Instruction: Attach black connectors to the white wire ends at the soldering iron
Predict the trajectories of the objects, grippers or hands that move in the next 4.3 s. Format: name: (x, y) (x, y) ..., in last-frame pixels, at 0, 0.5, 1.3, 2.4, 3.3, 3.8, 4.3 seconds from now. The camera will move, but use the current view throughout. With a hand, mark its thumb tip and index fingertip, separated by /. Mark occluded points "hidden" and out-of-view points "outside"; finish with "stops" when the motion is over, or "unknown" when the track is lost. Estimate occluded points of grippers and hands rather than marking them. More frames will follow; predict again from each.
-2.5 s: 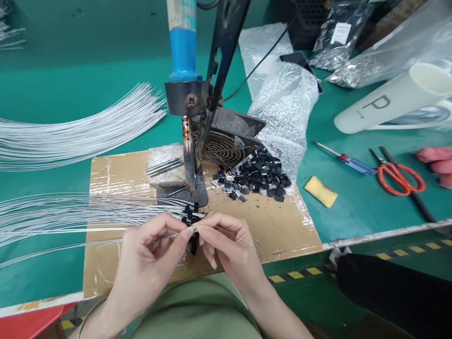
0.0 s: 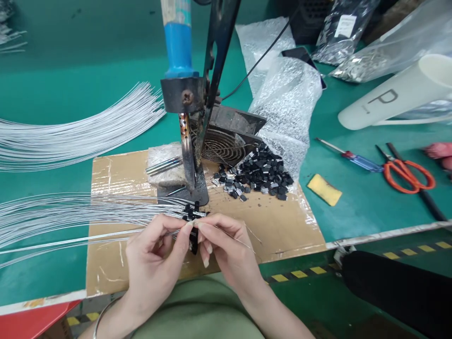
small bunch of white wires: (99, 237) (100, 238) (101, 236) (105, 230) (106, 226) (102, 222) (104, 214)
thin solder wire: (236, 240) (251, 225) hidden (244, 231) (248, 246) (241, 246) (238, 239)
small black connector: hidden (243, 197) (242, 196) (194, 219) (195, 217) (189, 208) (190, 201)
left hand: (186, 226)/(187, 233) (185, 223)/(186, 230) (184, 223)/(183, 227) (188, 224)/(190, 230) (191, 219)/(191, 225) (188, 213)/(185, 218) (189, 205)/(187, 211)
right hand: (200, 226)/(197, 229) (225, 210)/(219, 207) (249, 197)/(246, 199) (198, 216)/(199, 216) (221, 209)/(200, 206) (221, 217)/(222, 235) (209, 217)/(217, 228)

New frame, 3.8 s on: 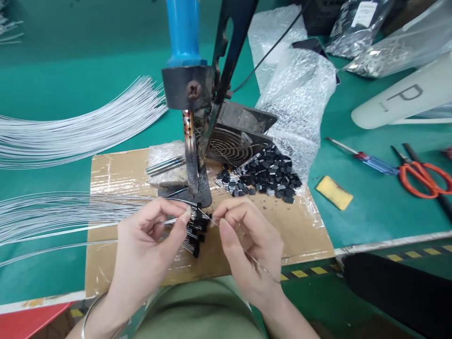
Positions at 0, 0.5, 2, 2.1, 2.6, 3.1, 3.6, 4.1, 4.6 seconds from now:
small bunch of white wires: (99, 226) (101, 218) (100, 212) (99, 213) (98, 213) (96, 213) (96, 213) (93, 213) (92, 214)
thin solder wire: (246, 253) (243, 247) (245, 237) (245, 235) (245, 236) (243, 238) stops
small black connector: (191, 212) (192, 205) (190, 199) stops
left hand: (190, 216)/(187, 222) (191, 207)/(189, 214) (190, 200)/(187, 206) stops
right hand: (225, 222)/(226, 241) (212, 221)/(221, 234) (211, 213)/(220, 227) (210, 213)/(220, 226) (210, 212)/(219, 225) (209, 212)/(218, 226) stops

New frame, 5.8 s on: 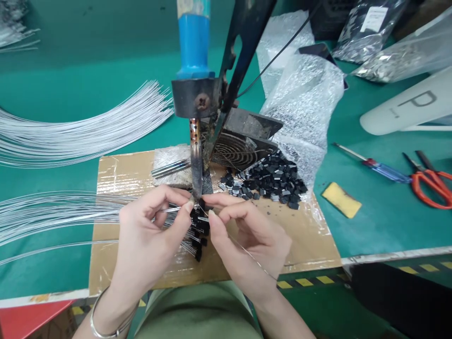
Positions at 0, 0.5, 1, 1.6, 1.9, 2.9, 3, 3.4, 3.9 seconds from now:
right hand: (211, 216)/(215, 231) (211, 218)/(213, 231) (209, 217)/(212, 228) (209, 216)/(210, 226) (209, 217)/(209, 227) (209, 216)/(209, 225) (209, 216)/(209, 224) (208, 216)/(207, 223) (208, 217)/(207, 228)

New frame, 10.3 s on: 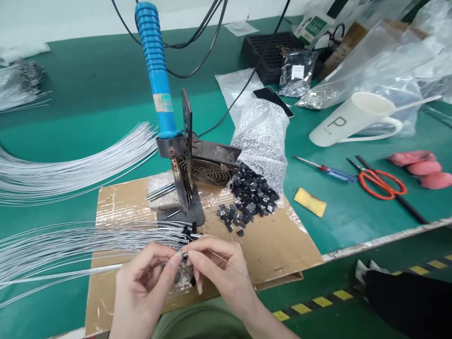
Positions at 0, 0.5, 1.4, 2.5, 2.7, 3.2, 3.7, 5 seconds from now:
thin solder wire: (226, 262) (228, 262) (226, 257) (228, 261) (229, 256) (234, 256) (229, 259) (227, 263)
right hand: (189, 252)/(179, 258) (189, 254)/(185, 260) (191, 252)/(187, 257) (191, 253)/(188, 258) (192, 256)/(191, 262) (192, 258)/(193, 266) (194, 253)/(191, 260) (193, 252)/(188, 258)

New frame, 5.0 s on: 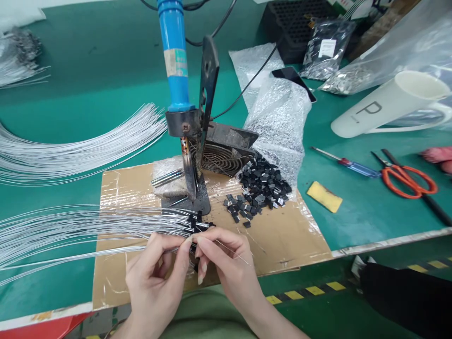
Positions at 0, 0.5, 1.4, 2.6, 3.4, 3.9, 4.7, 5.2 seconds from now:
small bunch of white wires: (99, 253) (99, 253) (103, 254) (110, 244) (114, 242) (112, 235) (110, 225) (111, 222)
thin solder wire: (234, 253) (236, 247) (291, 261) (248, 255) (249, 260) (241, 248) (239, 244) (239, 239)
small black connector: (246, 224) (246, 224) (244, 222) (197, 235) (199, 234) (195, 223) (190, 209) (190, 205)
left hand: (185, 245)/(187, 249) (186, 243)/(188, 249) (184, 238)/(185, 241) (191, 238)/(192, 247) (194, 237)/(194, 246) (192, 226)/(191, 234) (189, 212)/(188, 218) (187, 208)/(188, 212)
right hand: (199, 240)/(193, 246) (199, 238)/(195, 248) (248, 222)/(248, 221) (202, 232)/(198, 233) (204, 233)/(197, 235) (229, 227)/(220, 216) (208, 223)/(215, 233) (210, 219)/(217, 228)

